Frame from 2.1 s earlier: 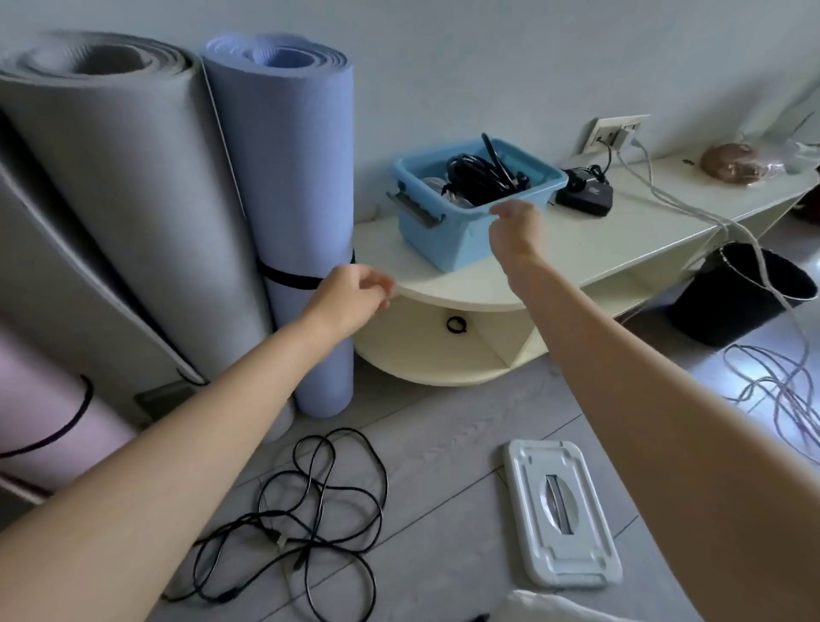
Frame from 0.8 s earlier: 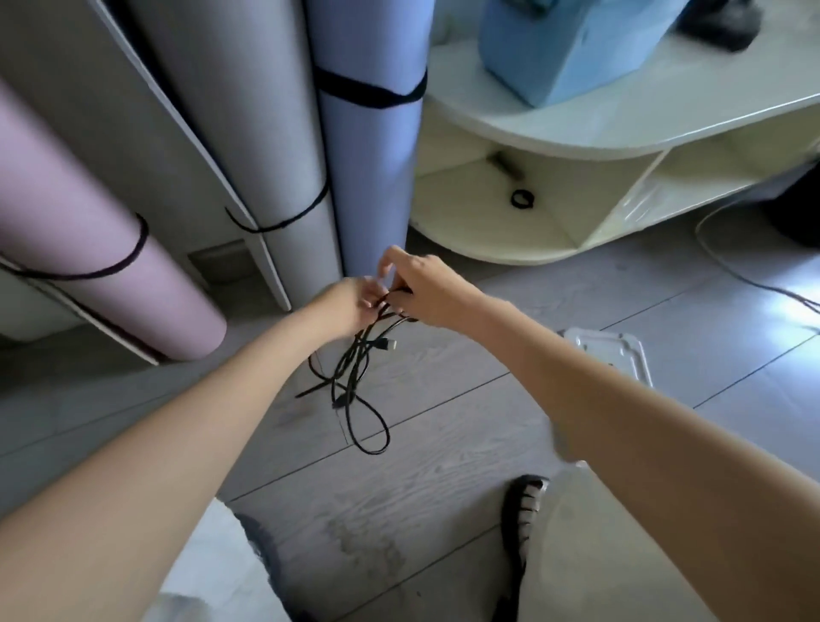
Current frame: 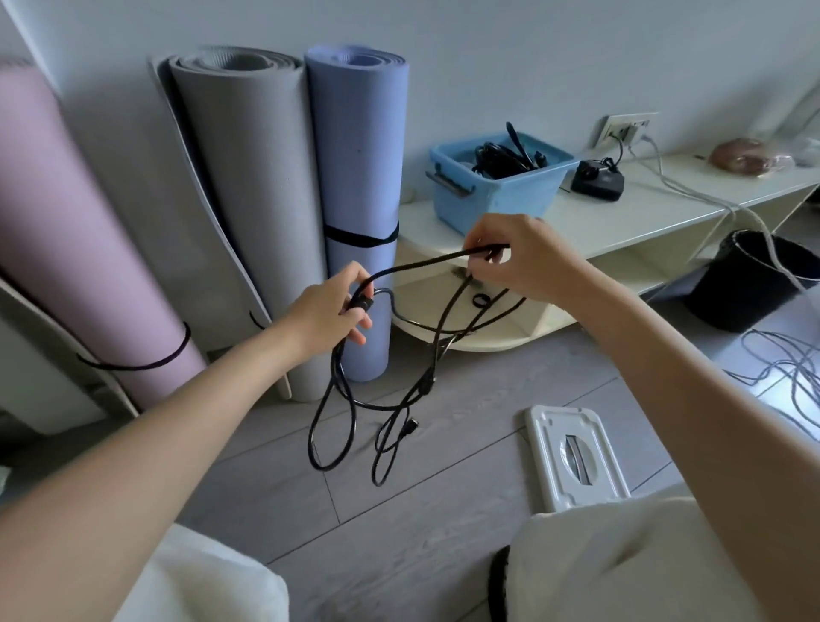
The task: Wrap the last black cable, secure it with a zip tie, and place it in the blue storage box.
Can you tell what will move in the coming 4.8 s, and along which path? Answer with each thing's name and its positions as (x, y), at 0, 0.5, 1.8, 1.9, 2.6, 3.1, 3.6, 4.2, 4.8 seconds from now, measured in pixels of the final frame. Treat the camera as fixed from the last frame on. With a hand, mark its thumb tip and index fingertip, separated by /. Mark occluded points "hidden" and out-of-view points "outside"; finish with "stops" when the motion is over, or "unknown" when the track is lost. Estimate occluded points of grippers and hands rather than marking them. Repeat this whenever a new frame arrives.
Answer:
long black cable: (404, 353) (431, 382) (396, 404) (400, 409) (420, 387) (402, 328) (401, 331) (373, 355) (348, 402)
left hand: (355, 306)/(368, 300) (390, 303)/(393, 309) (416, 260)/(436, 268) (408, 256)/(427, 255) (322, 280)/(323, 301) (386, 324)/(374, 325) (424, 279)/(407, 280) (250, 267)/(246, 281) (406, 281)/(383, 287)
right hand: (470, 265)/(461, 254) (451, 277)/(446, 292) (422, 307)/(421, 312) (426, 293)/(429, 302) (505, 221)/(497, 229) (530, 168)/(523, 175) (413, 301)/(411, 290) (561, 245)/(553, 267) (408, 282)/(410, 269)

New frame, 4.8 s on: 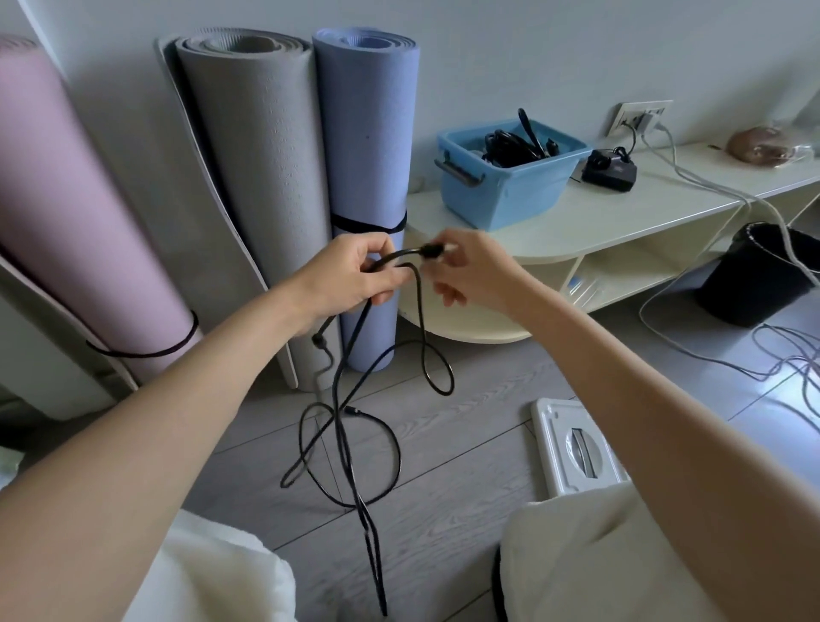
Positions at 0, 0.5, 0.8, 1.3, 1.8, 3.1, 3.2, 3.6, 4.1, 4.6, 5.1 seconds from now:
long black cable: (359, 391) (404, 352) (385, 376) (386, 409) (404, 430) (406, 412) (398, 401) (401, 413) (407, 366) (402, 358) (376, 298)
left hand: (415, 270)/(392, 276) (392, 294)/(369, 294) (351, 232)/(338, 257) (393, 178)/(404, 221) (373, 338)/(357, 392) (402, 303)/(419, 340) (389, 293)/(401, 325) (324, 222)/(351, 240) (399, 214)/(457, 241) (378, 289)/(388, 321) (300, 179)/(346, 182)
right hand: (417, 272)/(418, 258) (481, 224)/(489, 231) (499, 285)/(503, 290) (370, 352)/(384, 359) (435, 303)/(475, 298) (436, 288)/(496, 283) (444, 257)/(482, 276) (405, 288)/(365, 282) (401, 348)/(455, 354) (442, 238)/(467, 268) (396, 316)/(357, 322)

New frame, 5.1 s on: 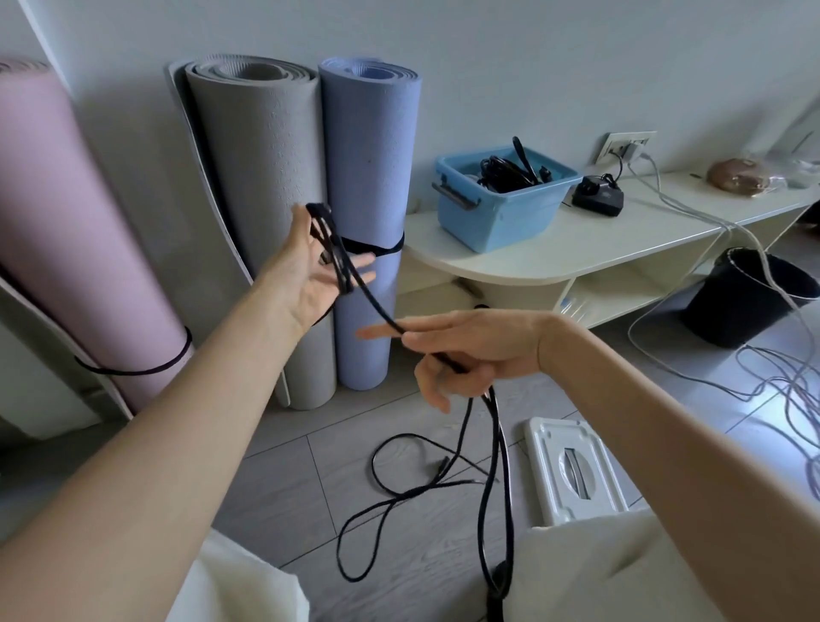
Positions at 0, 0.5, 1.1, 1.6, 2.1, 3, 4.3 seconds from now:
long black cable: (378, 321) (405, 409) (327, 278) (412, 283) (369, 380) (428, 399) (359, 269)
left hand: (305, 202)/(350, 206) (433, 378)/(462, 416) (304, 231)/(316, 254) (413, 221)/(469, 236) (393, 337)/(402, 375) (458, 353)/(500, 400) (327, 214)/(363, 228)
right hand: (399, 340)/(359, 345) (444, 352)/(477, 345) (432, 257)/(472, 282) (392, 373)/(454, 397) (446, 289)/(492, 307) (429, 365)/(443, 372) (389, 313)/(411, 358)

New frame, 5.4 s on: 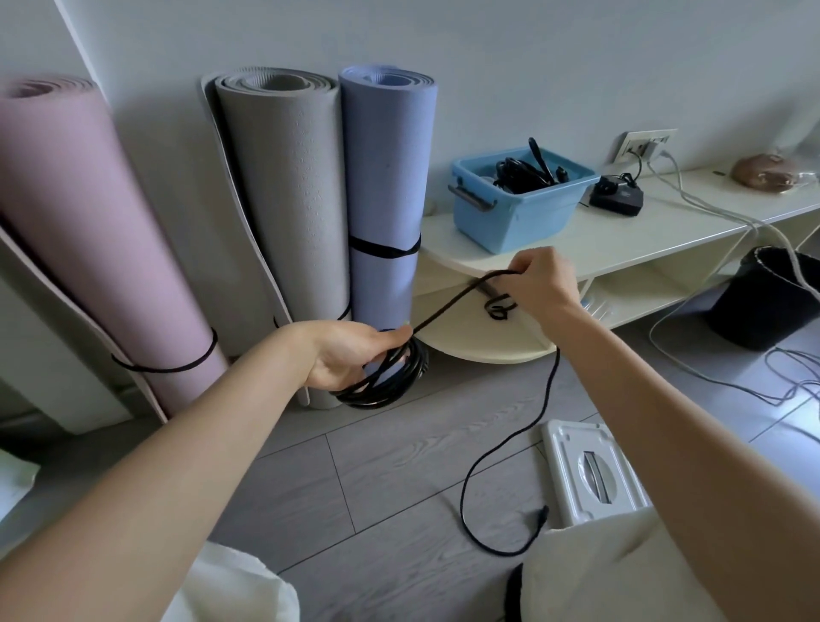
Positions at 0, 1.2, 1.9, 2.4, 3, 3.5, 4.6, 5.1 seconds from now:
long black cable: (387, 375) (386, 386) (348, 243) (387, 384) (350, 284) (401, 384) (384, 308) (351, 334)
left hand: (412, 329)/(410, 365) (412, 336)/(423, 389) (306, 204)/(361, 213) (415, 334)/(421, 391) (316, 236)/(365, 260) (432, 329)/(452, 385) (390, 249)/(443, 293) (388, 270)/(406, 331)
right hand: (493, 278)/(504, 283) (435, 343)/(470, 335) (404, 370)/(426, 408) (417, 330)/(468, 326) (410, 343)/(391, 371) (436, 354)/(476, 362) (382, 374)/(432, 382) (421, 384)/(410, 384)

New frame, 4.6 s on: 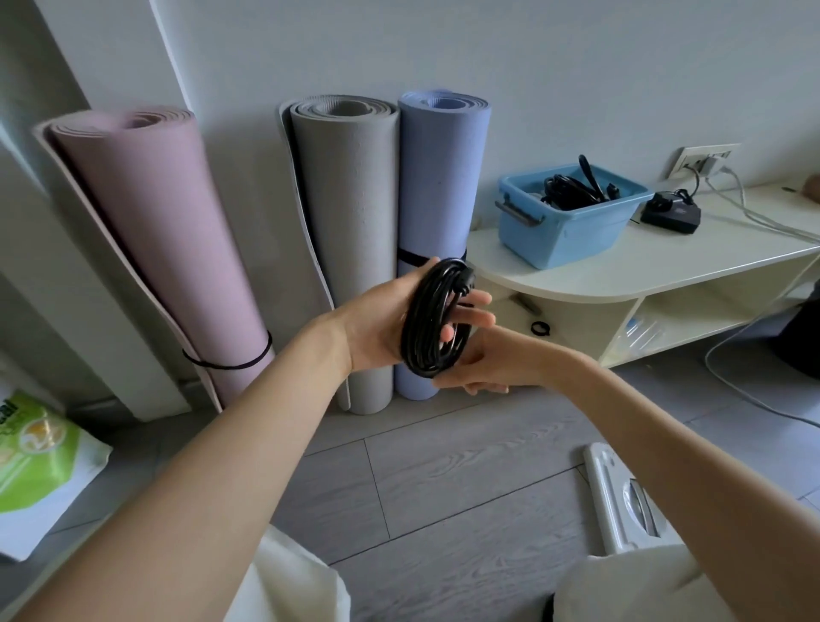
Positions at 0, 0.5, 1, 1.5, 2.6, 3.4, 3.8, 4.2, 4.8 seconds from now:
long black cable: (436, 318) (403, 341) (387, 338) (389, 323) (413, 318) (424, 338) (434, 326) (432, 320) (434, 326)
left hand: (444, 262)/(494, 306) (445, 282)/(455, 340) (416, 301)/(427, 332) (388, 268)/(403, 304) (386, 287)/(389, 298) (411, 284)/(430, 276) (425, 274)/(449, 295) (416, 278)/(426, 296) (413, 261)/(421, 290)
right hand: (430, 380)/(478, 392) (467, 393)/(456, 393) (425, 328)/(418, 318) (407, 281)/(384, 271) (430, 302)/(409, 277) (420, 326)/(411, 291) (436, 310)/(427, 261) (434, 299)/(428, 269) (434, 312)/(426, 289)

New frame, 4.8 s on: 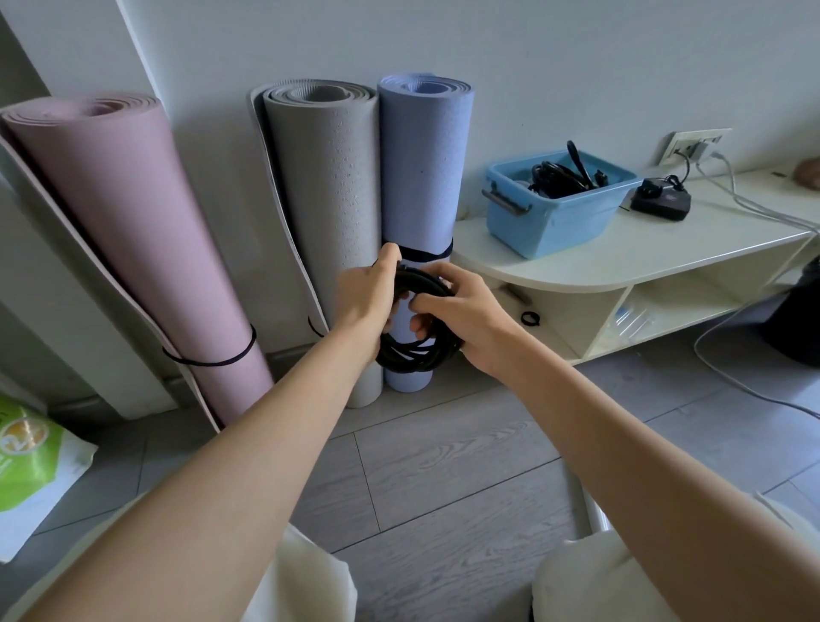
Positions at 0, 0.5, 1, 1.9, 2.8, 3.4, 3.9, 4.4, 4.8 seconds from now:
long black cable: (416, 321) (421, 292) (420, 339) (471, 357) (440, 339) (450, 382) (441, 390) (459, 366) (469, 355)
black cable tie strap: (530, 318) (530, 318) (530, 318) (530, 318) (475, 318) (479, 329) (493, 327) (493, 302) (504, 289)
left hand: (393, 253)/(402, 284) (387, 252)/(401, 281) (446, 272)/(438, 313) (476, 331)/(466, 342) (448, 297)/(446, 312) (469, 332)/(455, 356) (464, 343)/(458, 362) (479, 311)/(480, 344) (485, 300)/(481, 326)
right hand: (415, 306)/(407, 283) (437, 295)/(427, 277) (443, 319)/(426, 292) (514, 337)/(519, 329) (471, 320)/(466, 323) (457, 343)/(468, 328) (474, 345)/(495, 335) (481, 302)/(491, 309) (493, 293)/(498, 300)

